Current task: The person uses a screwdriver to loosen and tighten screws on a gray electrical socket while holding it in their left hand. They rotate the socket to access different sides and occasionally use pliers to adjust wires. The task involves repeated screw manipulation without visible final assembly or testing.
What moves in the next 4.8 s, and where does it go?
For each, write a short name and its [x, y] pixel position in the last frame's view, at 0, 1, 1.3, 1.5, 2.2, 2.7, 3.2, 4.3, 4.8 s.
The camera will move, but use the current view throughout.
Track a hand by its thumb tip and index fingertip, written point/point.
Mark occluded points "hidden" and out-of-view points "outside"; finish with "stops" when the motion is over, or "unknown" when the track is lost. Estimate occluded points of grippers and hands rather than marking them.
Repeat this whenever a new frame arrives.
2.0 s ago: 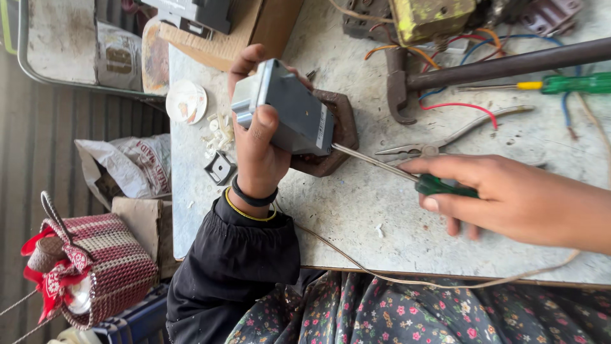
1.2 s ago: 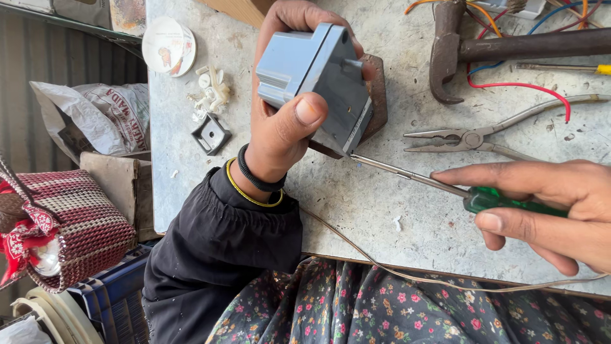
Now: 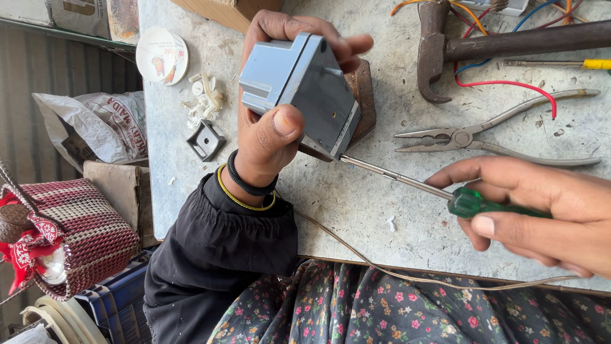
gray plastic electrical socket box: [305, 91] [308, 69] [307, 65] [302, 73] [303, 83] [298, 92] [304, 86] [303, 75] [308, 84]
long screwdriver with dark green handle: [447, 195] [437, 194] [458, 186] [450, 177] [475, 150] [460, 160] [456, 170] [445, 175] [434, 172]
left hand: [292, 120]/[307, 37] [311, 96]/[313, 34] [309, 89]/[313, 29] [306, 103]/[310, 36] [286, 94]/[294, 32] [251, 77]/[301, 38] [261, 90]/[309, 31] [265, 84]/[307, 35] [260, 72]/[313, 41]
right hand: [474, 217]/[438, 179] [453, 224]/[420, 182] [465, 213]/[416, 174] [483, 213]/[431, 167] [501, 177]/[483, 124] [478, 187]/[464, 147] [478, 184]/[468, 166] [460, 188]/[442, 168] [467, 211]/[437, 161]

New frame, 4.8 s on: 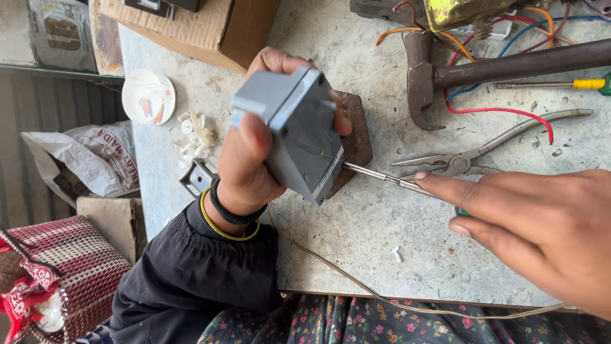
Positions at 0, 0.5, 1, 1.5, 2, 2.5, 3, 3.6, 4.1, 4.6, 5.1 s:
gray plastic electrical socket box: [296, 129] [306, 132] [315, 128] [310, 130] [315, 126] [317, 123] [322, 119] [319, 119] [328, 126] [323, 117] [321, 123]
long screwdriver with dark green handle: [434, 194] [468, 212] [466, 215] [482, 214] [468, 212] [470, 200] [474, 208] [483, 189] [503, 219] [490, 209] [509, 191]
left hand: [244, 129]/[300, 80] [250, 137]/[321, 85] [244, 105]/[323, 84] [247, 139]/[311, 80] [251, 123]/[311, 71] [251, 103]/[318, 74] [254, 77]/[325, 76] [250, 66]/[323, 62] [289, 139]/[334, 68] [275, 94]/[328, 50] [273, 82]/[332, 52]
right hand: [471, 234]/[436, 183] [488, 239]/[448, 191] [513, 245]/[439, 208] [511, 255]/[470, 194] [484, 244]/[469, 207] [486, 235]/[468, 196] [490, 246]/[449, 183] [547, 219]/[451, 176] [537, 246]/[483, 200] [505, 244]/[478, 196] [523, 246]/[470, 184]

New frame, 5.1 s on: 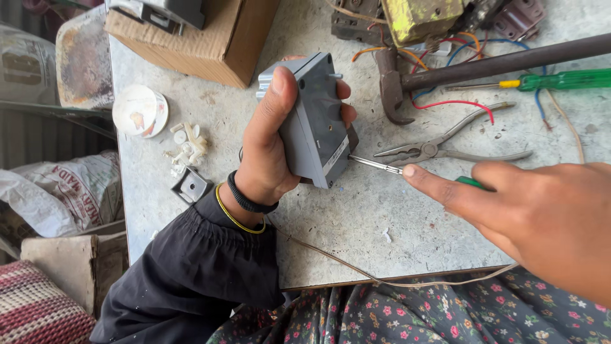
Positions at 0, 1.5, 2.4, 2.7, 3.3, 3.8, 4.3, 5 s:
gray plastic electrical socket box: [310, 117] [310, 124] [279, 122] [285, 117] [286, 126] stops
long screwdriver with dark green handle: [453, 181] [411, 178] [431, 161] [422, 186] [422, 185] [414, 183] [411, 168] [412, 165]
left hand: [278, 77]/[317, 66] [270, 65]/[341, 81] [238, 94]/[277, 68] [244, 93]/[283, 73] [263, 109]/[287, 78] [277, 110]/[280, 72] [274, 106]/[275, 76] [284, 117]/[279, 77]
right hand: [468, 223]/[424, 179] [488, 236]/[432, 171] [458, 187]/[439, 159] [447, 201]/[422, 177] [447, 205]/[426, 178] [435, 210]/[406, 164] [440, 190]/[435, 150] [445, 169]/[432, 149]

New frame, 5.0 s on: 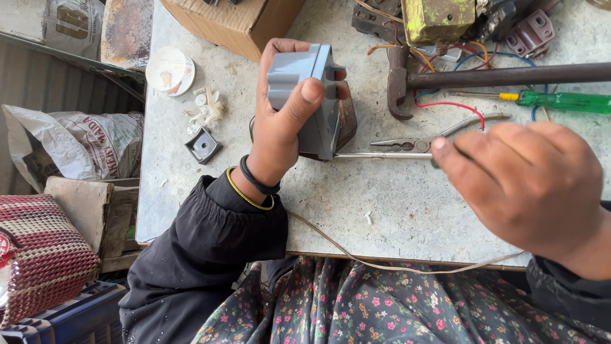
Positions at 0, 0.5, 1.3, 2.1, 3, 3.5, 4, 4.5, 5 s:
long screwdriver with dark green handle: [420, 156] [416, 161] [417, 159] [418, 156] [416, 159] [421, 155] [413, 168] [416, 171] [421, 165]
left hand: [311, 85]/[309, 54] [301, 77]/[303, 51] [301, 79]/[299, 52] [295, 75]/[301, 50] [294, 70]/[304, 49] [292, 73]/[300, 49] [287, 69]/[300, 50] [297, 69]/[305, 47] [298, 74]/[308, 53]
right hand: [450, 166]/[441, 142] [435, 187]/[445, 154] [437, 180]/[444, 151] [441, 177]/[444, 154] [430, 179]/[447, 145] [446, 167]/[438, 146] [431, 192]/[446, 164] [436, 194]/[443, 164] [437, 191]/[446, 157]

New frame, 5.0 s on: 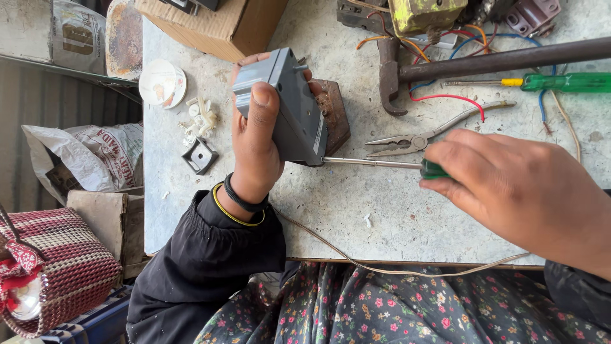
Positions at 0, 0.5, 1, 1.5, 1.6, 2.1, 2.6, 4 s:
gray plastic electrical socket box: [286, 105] [285, 105] [282, 110] [282, 110] [281, 109] [282, 106] [278, 109] [271, 114]
long screwdriver with dark green handle: [410, 165] [411, 153] [406, 167] [410, 153] [412, 153] [409, 155] [413, 149] [413, 166]
right hand: [429, 192]/[435, 155] [438, 175]/[448, 136] [430, 187]/[429, 151] [443, 167]/[443, 128] [435, 171]/[448, 138] [444, 165]/[425, 138] [435, 170]/[446, 130] [443, 191]/[445, 159]

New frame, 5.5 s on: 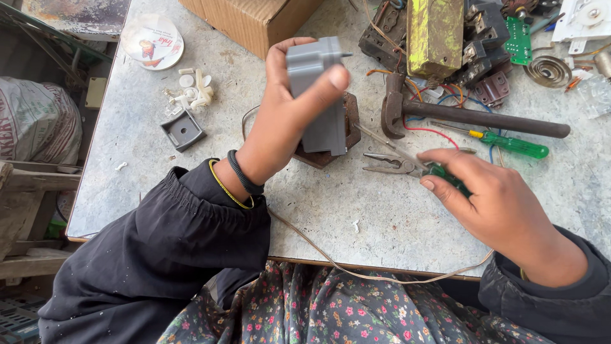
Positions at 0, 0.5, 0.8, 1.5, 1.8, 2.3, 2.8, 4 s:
long screwdriver with dark green handle: [415, 161] [426, 185] [422, 197] [418, 193] [413, 184] [409, 185] [407, 183] [408, 179]
left hand: [339, 75]/[315, 46] [345, 106]/[331, 55] [346, 111]/[331, 61] [349, 111]/[328, 60] [358, 107]/[328, 57] [353, 106]/[326, 52] [350, 101]/[323, 52] [345, 105]/[319, 59]
right hand: [427, 186]/[428, 157] [451, 210]/[442, 187] [451, 216]/[440, 197] [445, 212]/[432, 191] [435, 209]/[432, 179] [427, 208]/[432, 183] [424, 206]/[432, 175] [433, 192]/[435, 180]

